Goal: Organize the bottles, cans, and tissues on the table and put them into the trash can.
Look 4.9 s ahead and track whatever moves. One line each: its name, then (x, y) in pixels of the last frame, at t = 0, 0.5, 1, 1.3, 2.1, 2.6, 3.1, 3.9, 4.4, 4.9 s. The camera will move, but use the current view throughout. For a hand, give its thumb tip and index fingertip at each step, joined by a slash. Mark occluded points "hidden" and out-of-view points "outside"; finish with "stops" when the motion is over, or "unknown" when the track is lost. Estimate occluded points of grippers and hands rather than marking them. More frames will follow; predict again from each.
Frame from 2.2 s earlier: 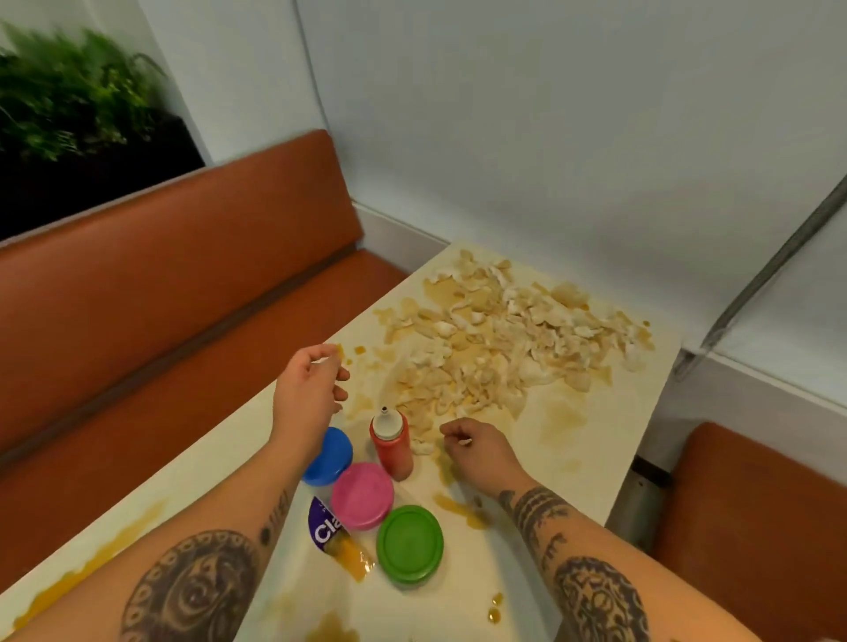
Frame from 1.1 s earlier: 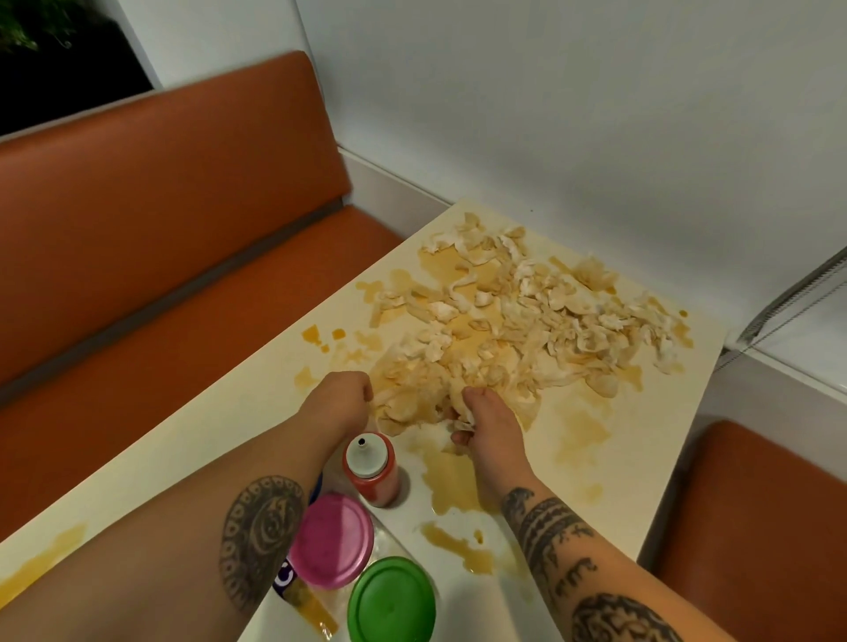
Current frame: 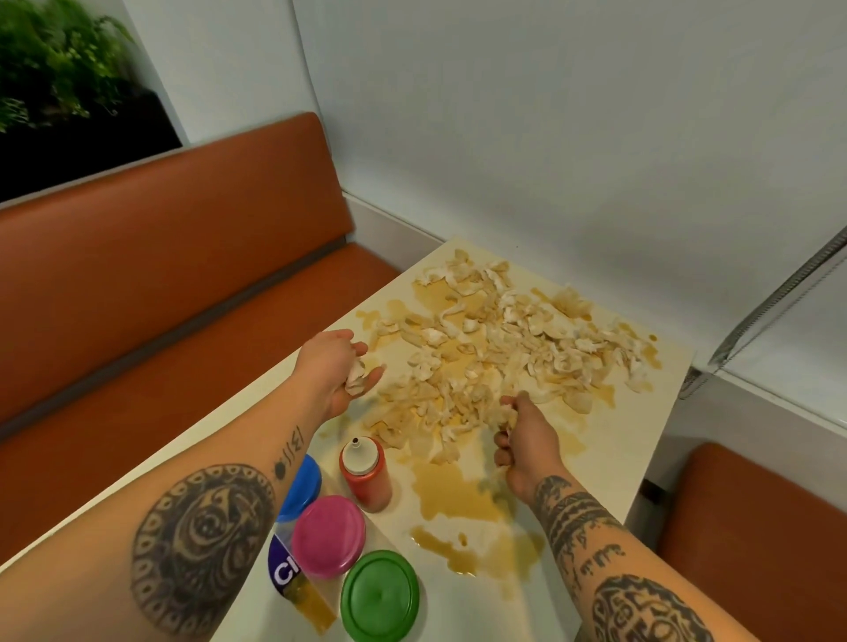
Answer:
crumpled stained tissue scraps: (507, 418) (460, 439) (527, 404) (577, 405) (610, 430) (590, 381) (565, 400) outside outside outside
crumpled stained tissue scraps: (357, 376) hidden hidden hidden hidden (503, 387) (488, 360) (776, 485) outside outside
left hand: (349, 350)/(356, 335) (397, 357)/(405, 351) (411, 321)/(422, 327) (470, 377)/(481, 381) (505, 414)/(504, 408) (492, 359)/(510, 369) (475, 320)/(474, 335) (787, 483)/(808, 465) outside outside
right hand: (517, 398)/(498, 406) (450, 438)/(458, 437) (535, 385)/(522, 397) (590, 366)/(585, 357) (600, 381)/(582, 406) (577, 380)/(570, 378) (545, 400)/(551, 410) outside outside outside

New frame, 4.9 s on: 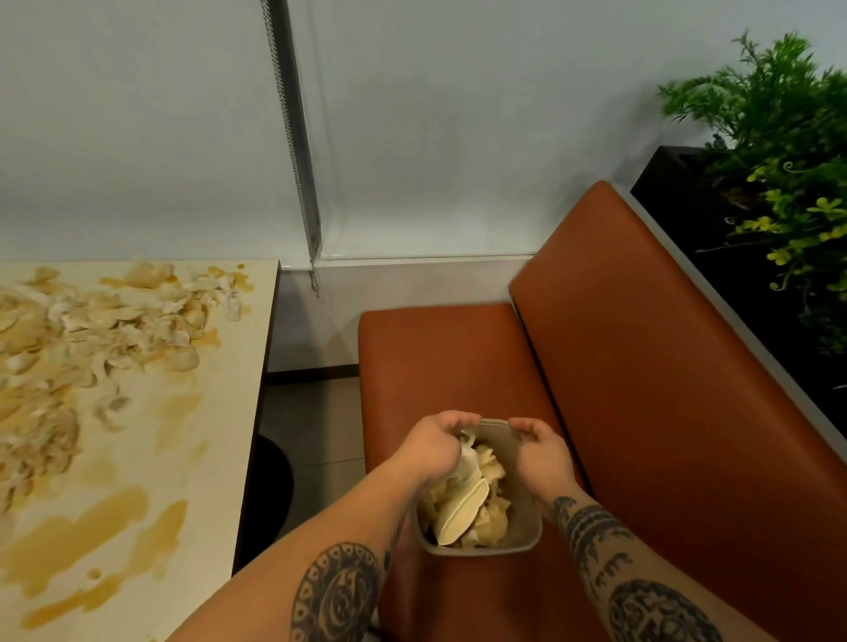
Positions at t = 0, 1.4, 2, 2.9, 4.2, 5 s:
small wad of stained tissue: hidden hidden hidden hidden (37, 425) outside
left hand: (442, 456)/(480, 421) outside outside outside outside outside
right hand: (524, 456)/(509, 428) (83, 464)/(55, 463) (50, 420)/(60, 402) outside (39, 415)/(12, 413) outside/(36, 455)

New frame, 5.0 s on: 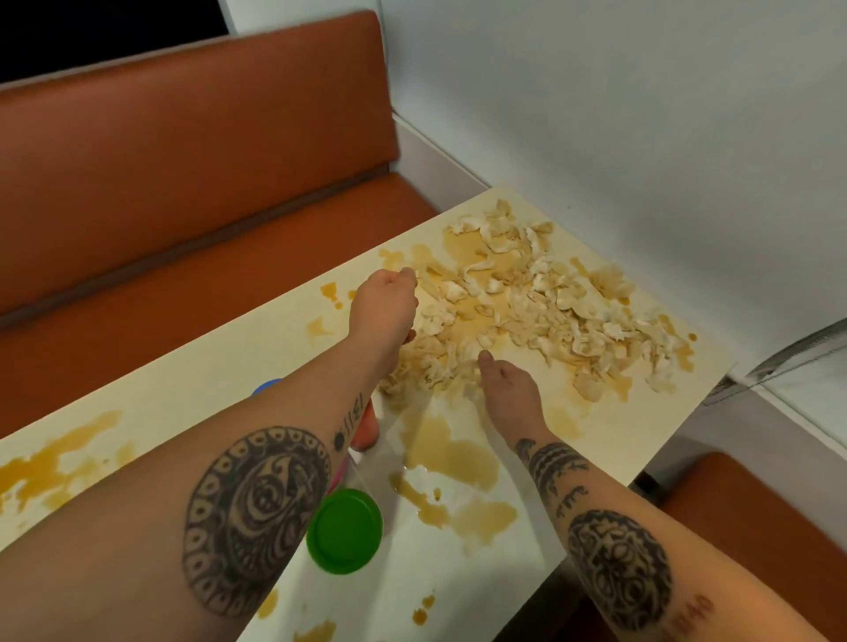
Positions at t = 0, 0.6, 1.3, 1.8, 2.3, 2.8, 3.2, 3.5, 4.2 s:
small wad of stained tissue: (433, 294) (445, 312) (722, 520) outside outside hidden hidden hidden hidden
small wad of stained tissue: (510, 365) (522, 362) outside outside outside hidden hidden hidden hidden
left hand: (403, 272)/(415, 283) (456, 320)/(461, 330) (730, 556)/(714, 505) outside outside (710, 518)/(749, 532) (484, 323)/(497, 326) (405, 310)/(413, 317) (389, 313)/(400, 319)
right hand: (487, 350)/(489, 394) (523, 337)/(526, 328) outside outside outside (746, 634)/(745, 624) (549, 453)/(546, 445) (478, 389)/(471, 379) (446, 354)/(448, 353)

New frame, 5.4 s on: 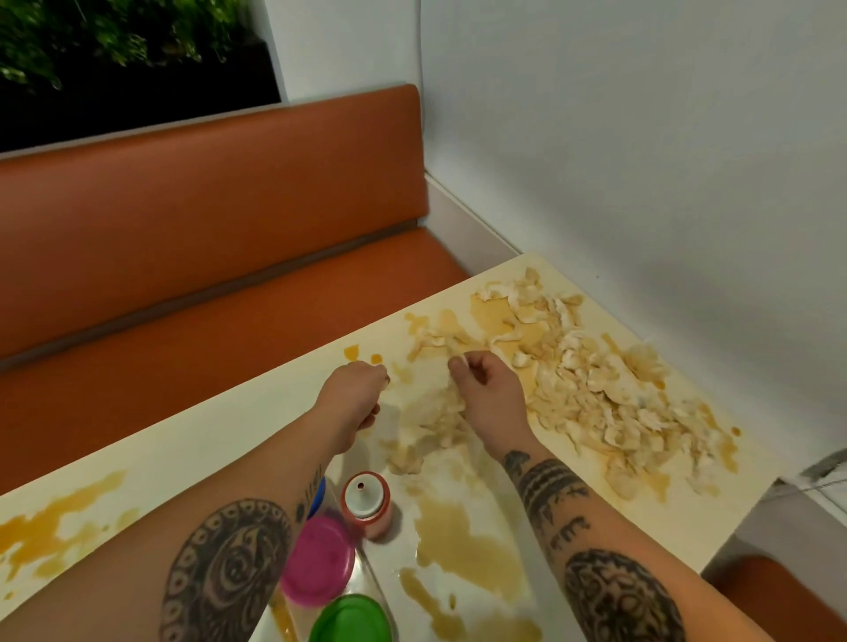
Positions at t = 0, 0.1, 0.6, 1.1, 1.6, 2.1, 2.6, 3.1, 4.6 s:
soggy yellowish tissue scraps: (457, 371) (475, 376) (522, 439) (481, 426) (443, 418) (547, 446) outside outside hidden
soggy yellowish tissue scraps: hidden hidden (414, 441) (414, 425) (366, 398) (374, 378) (660, 598) outside hidden
left hand: (377, 376)/(382, 388) (388, 375)/(391, 380) (420, 458)/(418, 442) (411, 433)/(405, 432) (372, 375)/(381, 381) (375, 352)/(385, 357) (667, 599)/(690, 562) outside (628, 513)/(642, 516)
right hand: (455, 359)/(456, 373) (489, 346)/(484, 350) (539, 397)/(519, 412) (462, 411)/(474, 416) (453, 414)/(470, 434) (567, 379)/(561, 384) outside outside (747, 569)/(745, 555)

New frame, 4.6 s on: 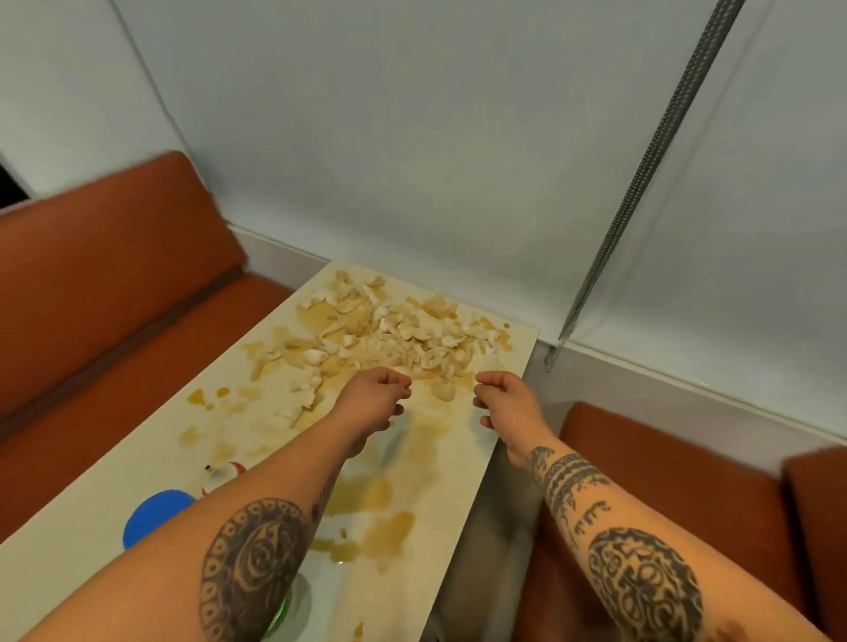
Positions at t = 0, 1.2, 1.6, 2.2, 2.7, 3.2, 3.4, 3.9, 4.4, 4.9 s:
white tissue scraps: hidden (378, 395) (369, 405) (381, 397) (357, 394) (354, 399) hidden hidden hidden (332, 395)
crumpled white tissue wad: hidden hidden hidden hidden (404, 395) (411, 396) (392, 407) (350, 394) (308, 387) (418, 384)
left hand: (401, 389)/(410, 387) (364, 379)/(375, 389) (357, 388)/(360, 396) (374, 363)/(394, 385) (353, 387)/(357, 379) (349, 391)/(355, 397) (340, 392)/(345, 398) (307, 412)/(326, 425) (301, 437)/(313, 445) (329, 390)/(332, 385)
right hand: (478, 388)/(476, 381) (413, 370)/(405, 367) (397, 386)/(398, 388) (387, 382)/(390, 380) (438, 377)/(434, 362) (437, 357)/(443, 375) (398, 375)/(404, 376) (344, 395)/(340, 387) (303, 388)/(319, 399) (412, 371)/(414, 367)

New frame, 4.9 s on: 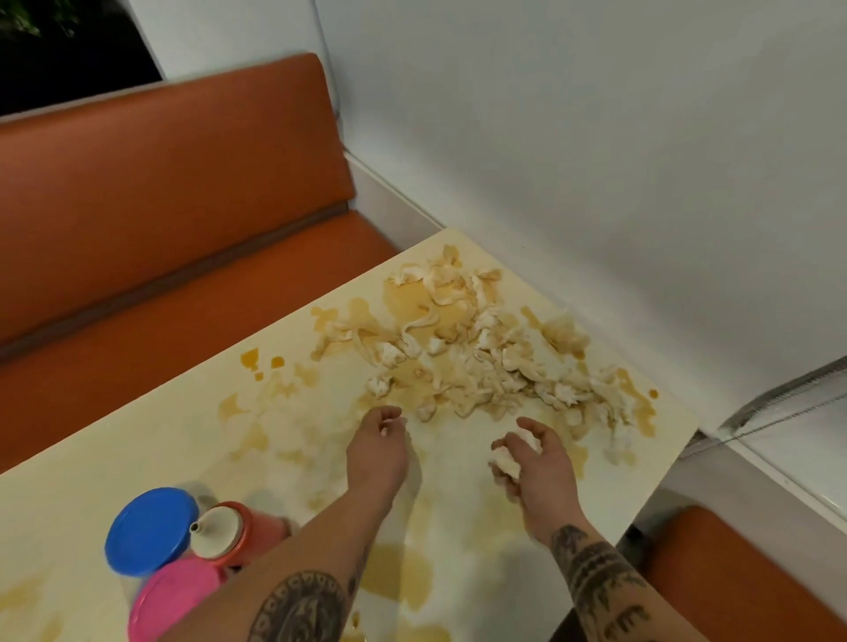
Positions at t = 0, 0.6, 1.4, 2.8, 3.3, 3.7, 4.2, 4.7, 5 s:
white tissue scraps: (394, 422) (422, 418) outside hidden hidden hidden hidden hidden hidden
crumpled white tissue wad: (511, 454) (550, 513) outside outside hidden hidden hidden hidden hidden
thin white tissue scrap: hidden hidden hidden hidden (682, 543) (656, 460) (554, 450) (530, 435) (503, 444)
stained tissue strip: hidden hidden hidden hidden hidden (582, 420) (582, 420) (588, 416) (546, 429)
left hand: (392, 415)/(398, 408) (434, 414)/(416, 412) outside outside (547, 600)/(558, 606) (523, 461)/(532, 466) (536, 417)/(546, 433) (518, 395)/(498, 425) (496, 410)/(481, 435)
right hand: (509, 431)/(512, 423) (549, 466)/(548, 492) outside outside outside (638, 462)/(637, 437) (543, 467)/(545, 463) (584, 408)/(587, 403) (555, 434)/(549, 436)

